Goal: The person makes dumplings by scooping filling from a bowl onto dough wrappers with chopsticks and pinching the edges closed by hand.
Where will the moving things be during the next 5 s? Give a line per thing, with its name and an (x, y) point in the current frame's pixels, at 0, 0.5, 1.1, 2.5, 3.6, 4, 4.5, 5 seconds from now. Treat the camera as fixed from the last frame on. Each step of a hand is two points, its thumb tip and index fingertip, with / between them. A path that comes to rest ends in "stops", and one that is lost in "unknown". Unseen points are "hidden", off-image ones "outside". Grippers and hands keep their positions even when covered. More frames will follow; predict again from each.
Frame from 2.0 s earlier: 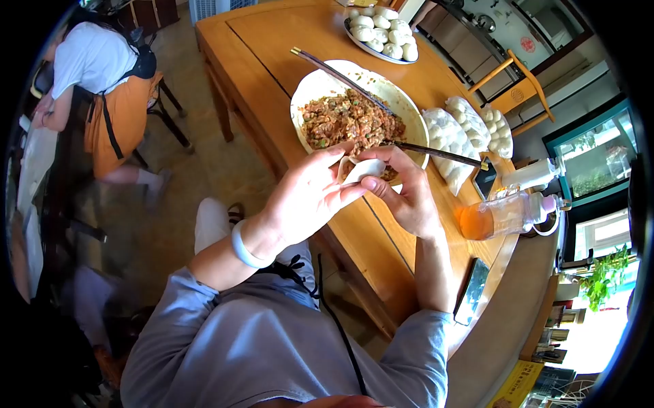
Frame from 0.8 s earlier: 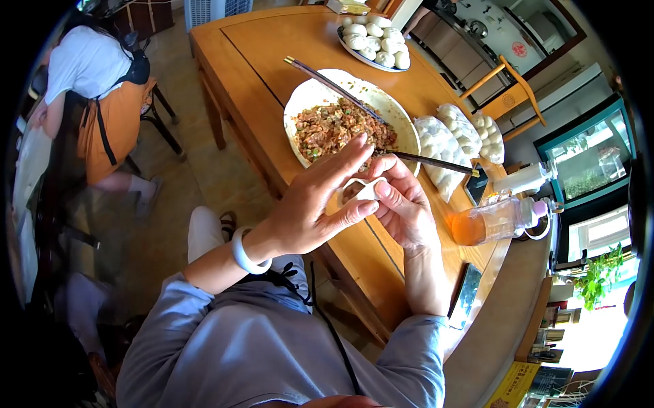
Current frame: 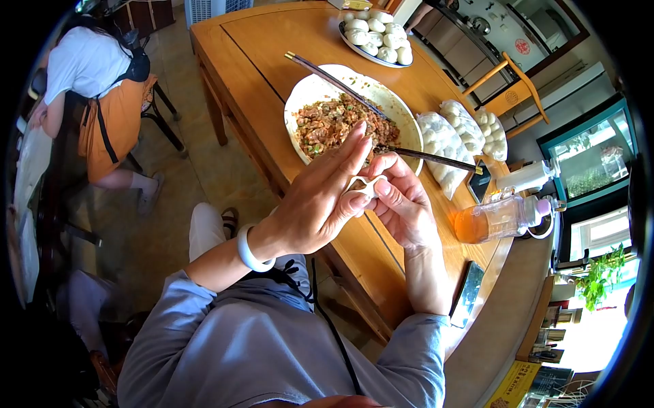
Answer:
white filled dumpling: (364, 187) (359, 191) (358, 190) (362, 186) (360, 187) (352, 188) (358, 186) (352, 193)
left hand: (367, 199)/(367, 137) (366, 202)/(372, 141) (365, 197)/(366, 147) (346, 182)/(346, 172) (347, 180)/(349, 174) (354, 187)/(357, 168) (358, 187)/(360, 165) (370, 196)/(370, 143)
right hand: (387, 179)/(375, 169) (383, 181)/(372, 169) (379, 179)/(371, 168) (384, 177)/(374, 168) (375, 180)/(367, 171) (374, 181)/(366, 172) (373, 185)/(367, 171) (369, 191)/(363, 172)

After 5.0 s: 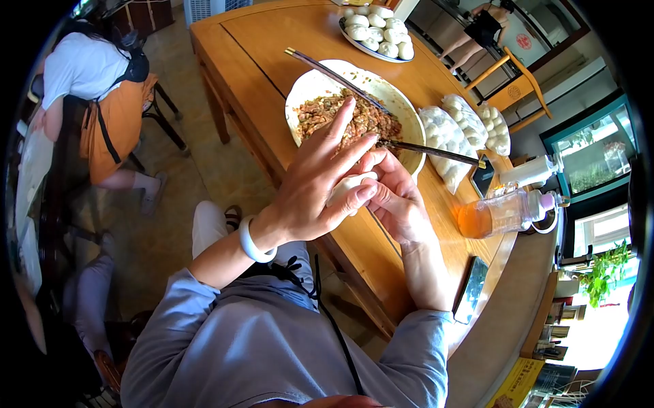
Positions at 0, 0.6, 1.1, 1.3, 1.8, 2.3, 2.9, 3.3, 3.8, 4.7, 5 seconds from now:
white filled dumpling: (354, 186) (363, 179) (360, 170) (362, 169) (355, 160) (356, 157) (368, 188) (363, 189) (359, 164) (349, 178) (365, 190)
left hand: (372, 188)/(371, 135) (359, 173)/(376, 135) (349, 182)/(337, 114) (308, 127)/(361, 138) (303, 128)/(357, 145) (305, 129)/(357, 143) (328, 147)/(374, 173) (327, 149)/(372, 172) (307, 133)/(357, 148) (367, 180)/(360, 129) (361, 174)/(373, 140)
right hand: (371, 184)/(365, 165) (369, 177)/(365, 159) (375, 169)/(373, 155) (364, 176)/(373, 156) (380, 168)/(389, 153) (382, 165)/(385, 149) (371, 187)/(362, 146) (372, 186)/(357, 149) (367, 175)/(361, 150) (379, 172)/(364, 160) (372, 176)/(359, 168)

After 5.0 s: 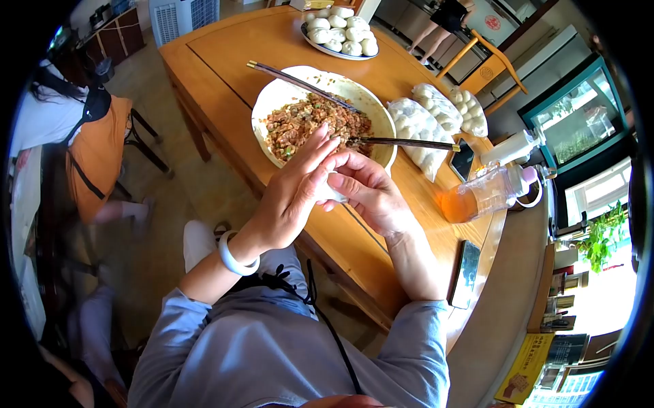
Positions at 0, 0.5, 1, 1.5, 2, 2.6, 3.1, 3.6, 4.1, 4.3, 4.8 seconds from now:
white filled dumpling: (331, 190) (334, 191) (334, 190) (332, 176) (332, 199) (323, 200) (318, 202) (315, 201) (323, 185) (315, 195) (169, 214)
left hand: (323, 174)/(334, 140) (332, 183)/(343, 150) (327, 178)/(342, 151) (289, 141)/(345, 149) (294, 152)/(347, 179) (289, 150)/(335, 178) (291, 154)/(332, 181) (292, 156)/(333, 181) (278, 146)/(332, 169) (268, 158)/(320, 170) (161, 215)/(172, 204)
right hand: (337, 175)/(323, 169) (337, 182)/(334, 154) (339, 181)/(337, 139) (339, 182)/(344, 143) (331, 212)/(315, 154) (331, 200)/(308, 168) (327, 203)/(309, 174) (323, 206)/(308, 176) (336, 186)/(324, 165) (326, 202)/(318, 172) (276, 249)/(263, 220)

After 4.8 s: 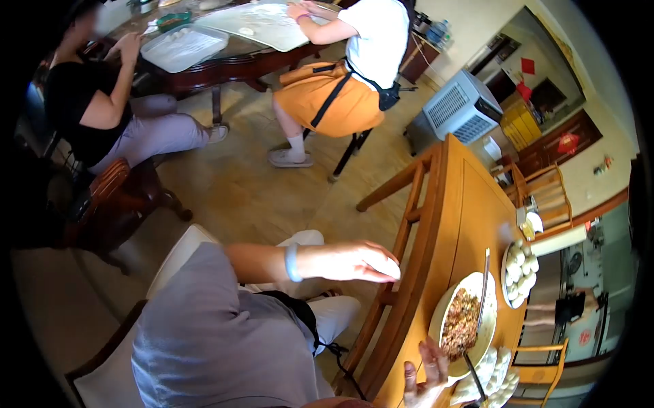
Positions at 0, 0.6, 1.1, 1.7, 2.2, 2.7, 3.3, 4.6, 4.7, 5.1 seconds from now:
white filled dumpling: (389, 268) (226, 73) (205, 42) (215, 41) (211, 46) (206, 41) (210, 45) (221, 37) (223, 37) (216, 40)
left hand: (387, 262)/(397, 266) (222, 65)/(229, 64) (208, 32)/(208, 33) (211, 42)/(212, 38) (209, 48)/(214, 47) (207, 39)/(208, 36) (206, 47)/(210, 46) (217, 37)/(219, 36) (219, 36)/(221, 34) (211, 35)/(213, 34)
right hand: (410, 364)/(422, 345) (357, 321)/(361, 303) (350, 287)/(355, 271) (348, 281)/(352, 266) (346, 283)/(350, 268) stops

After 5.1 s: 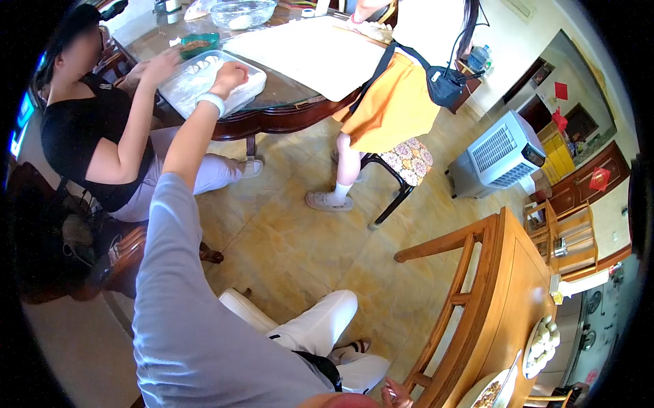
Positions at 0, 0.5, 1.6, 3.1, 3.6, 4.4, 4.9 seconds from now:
left hand: (243, 71)/(246, 70) (271, 103)/(273, 98) (270, 305)/(266, 302) (272, 307)/(268, 305) (272, 310)/(269, 307) (355, 294)/(358, 298) (427, 359)/(433, 364)
right hand: (386, 382)/(393, 369) (380, 387)/(387, 374) (375, 396)/(381, 388) (373, 396)/(377, 389) (372, 400)/(376, 393) outside outside

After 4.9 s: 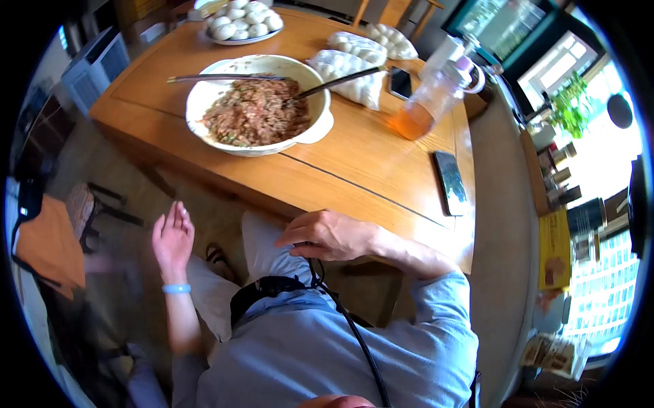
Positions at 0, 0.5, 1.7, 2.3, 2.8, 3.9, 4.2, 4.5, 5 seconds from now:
left hand: (162, 218)/(175, 204) (165, 212)/(171, 208) (185, 286)/(192, 273) stops
right hand: (297, 254)/(283, 244) (304, 259)/(291, 251) (247, 236)/(245, 234) (236, 234)/(231, 234) (244, 227)/(235, 231) stops

